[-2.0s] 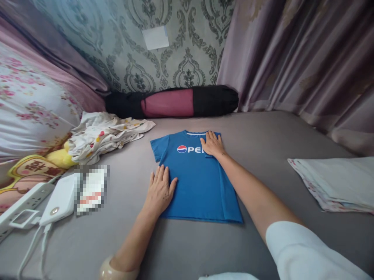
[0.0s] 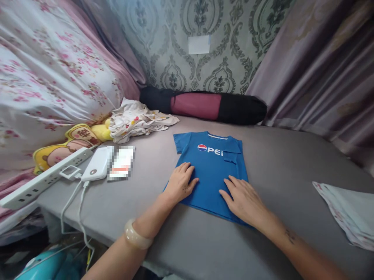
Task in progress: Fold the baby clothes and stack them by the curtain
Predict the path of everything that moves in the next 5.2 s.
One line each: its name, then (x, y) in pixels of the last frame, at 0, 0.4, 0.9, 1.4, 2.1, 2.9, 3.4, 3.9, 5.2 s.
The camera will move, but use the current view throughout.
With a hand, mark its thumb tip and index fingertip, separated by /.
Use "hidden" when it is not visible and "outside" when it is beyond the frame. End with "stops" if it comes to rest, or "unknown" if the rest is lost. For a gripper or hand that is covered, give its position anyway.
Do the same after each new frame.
blue Pepsi baby T-shirt: (209, 173) (209, 173) (209, 173) (209, 171) (214, 175) (215, 175) stops
left hand: (198, 179)/(195, 168) (180, 167)/(178, 166) (179, 165)/(178, 167) (177, 167)/(179, 168) (190, 168)/(186, 171) (190, 170)/(191, 169) (200, 185)/(199, 167) stops
right hand: (220, 190)/(221, 180) (195, 155)/(193, 157) (176, 144)/(177, 142) (180, 141)/(178, 141) (206, 138)/(204, 140) (214, 145)/(212, 141) (189, 143)/(195, 139) (195, 139)/(199, 134) (208, 140)/(205, 138)

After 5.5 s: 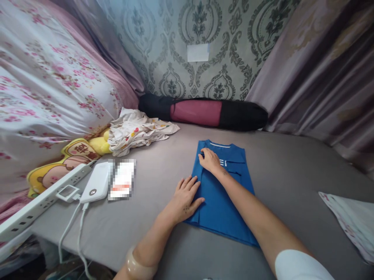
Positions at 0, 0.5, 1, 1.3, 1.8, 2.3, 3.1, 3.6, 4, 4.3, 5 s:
left hand: (205, 200)/(201, 183) (204, 198)/(202, 183) (204, 197)/(202, 183) (204, 197)/(202, 184) (199, 192)/(200, 183) (184, 179)/(187, 178) (180, 178)/(182, 176) (181, 178)/(183, 177) (183, 178)/(184, 178) (202, 195)/(199, 182) (209, 213)/(206, 191)
right hand: (201, 155)/(200, 152) (196, 148)/(202, 143) (196, 150)/(201, 146) (195, 154)/(201, 147) (195, 159)/(200, 151) (192, 166)/(198, 156) (181, 190)/(188, 176) (176, 203)/(182, 184) (178, 216)/(180, 191) (221, 204)/(221, 186) (225, 218)/(225, 197)

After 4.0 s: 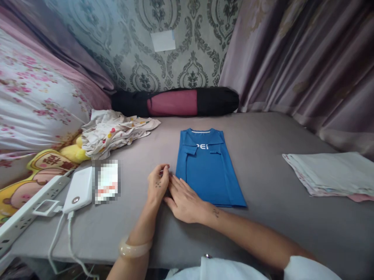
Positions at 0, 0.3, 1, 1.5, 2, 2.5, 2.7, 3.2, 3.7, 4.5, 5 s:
blue Pepsi baby T-shirt: (206, 167) (206, 167) (206, 167) (206, 167) (206, 167) (206, 167) (206, 167) (205, 166) (205, 165) (205, 158) (204, 158)
left hand: (168, 167)/(170, 166) (187, 177)/(184, 167) (196, 191)/(191, 174) (199, 197)/(196, 179) (177, 183)/(173, 178) (180, 180)/(175, 177) (183, 181)/(176, 176) (183, 204)/(183, 186) (173, 197)/(184, 186) (184, 175)/(183, 172) (179, 174)/(178, 170)
right hand: (167, 199)/(167, 178) (204, 180)/(203, 166) (209, 191)/(209, 174) (210, 197)/(208, 180) (239, 179)/(235, 175) (236, 178)/(232, 175) (234, 181)/(231, 176) (238, 205)/(229, 188) (243, 200)/(227, 185) (233, 177)/(229, 172) (236, 177)/(232, 172)

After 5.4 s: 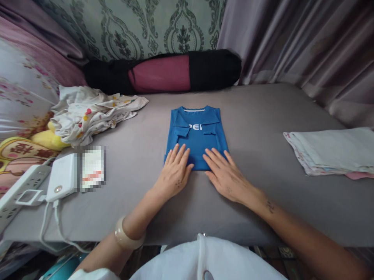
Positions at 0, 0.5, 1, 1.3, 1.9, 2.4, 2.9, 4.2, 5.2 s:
blue Pepsi baby T-shirt: (197, 140) (197, 140) (197, 140) (197, 140) (197, 140) (197, 140) (197, 137) (202, 163) (201, 141)
left hand: (190, 165)/(190, 150) (194, 167)/(193, 153) (189, 164)/(183, 149) (189, 164)/(183, 148) (185, 160)/(177, 146) (192, 169)/(192, 167) (192, 167)/(192, 163) (170, 184)/(174, 178) (174, 130)/(176, 131)
right hand: (209, 171)/(203, 156) (199, 180)/(194, 163) (205, 174)/(202, 157) (206, 172)/(203, 156) (216, 159)/(218, 145) (208, 170)/(204, 165) (221, 163)/(208, 157) (247, 186)/(234, 178) (223, 127)/(222, 129)

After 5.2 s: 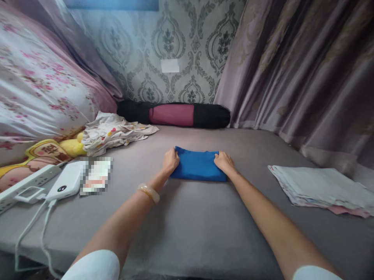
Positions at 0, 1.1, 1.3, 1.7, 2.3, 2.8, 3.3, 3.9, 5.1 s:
left hand: (176, 152)/(177, 154) (175, 152)/(173, 152) (190, 153)/(186, 147) (195, 161)/(192, 153) (194, 159)/(190, 151) (192, 155)/(186, 148) (188, 157)/(181, 150) (183, 155)/(178, 150) (156, 148)/(158, 149)
right hand: (217, 154)/(216, 157) (218, 154)/(219, 153) (201, 154)/(202, 148) (198, 161)/(197, 154) (200, 159)/(199, 152) (203, 157)/(203, 150) (208, 158)/(210, 152) (211, 156)/(215, 152) (191, 161)/(195, 154)

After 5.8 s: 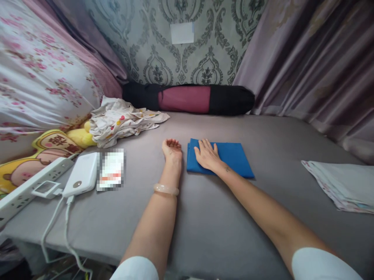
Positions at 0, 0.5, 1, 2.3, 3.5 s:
left hand: (168, 139)/(170, 141) (168, 140)/(170, 141) (168, 137)/(170, 142) (199, 149)/(202, 144) (200, 149)/(203, 146)
right hand: (195, 148)/(199, 141) (187, 148)/(190, 141) (184, 159)/(186, 149) (213, 149)/(217, 142) (229, 151)/(234, 145)

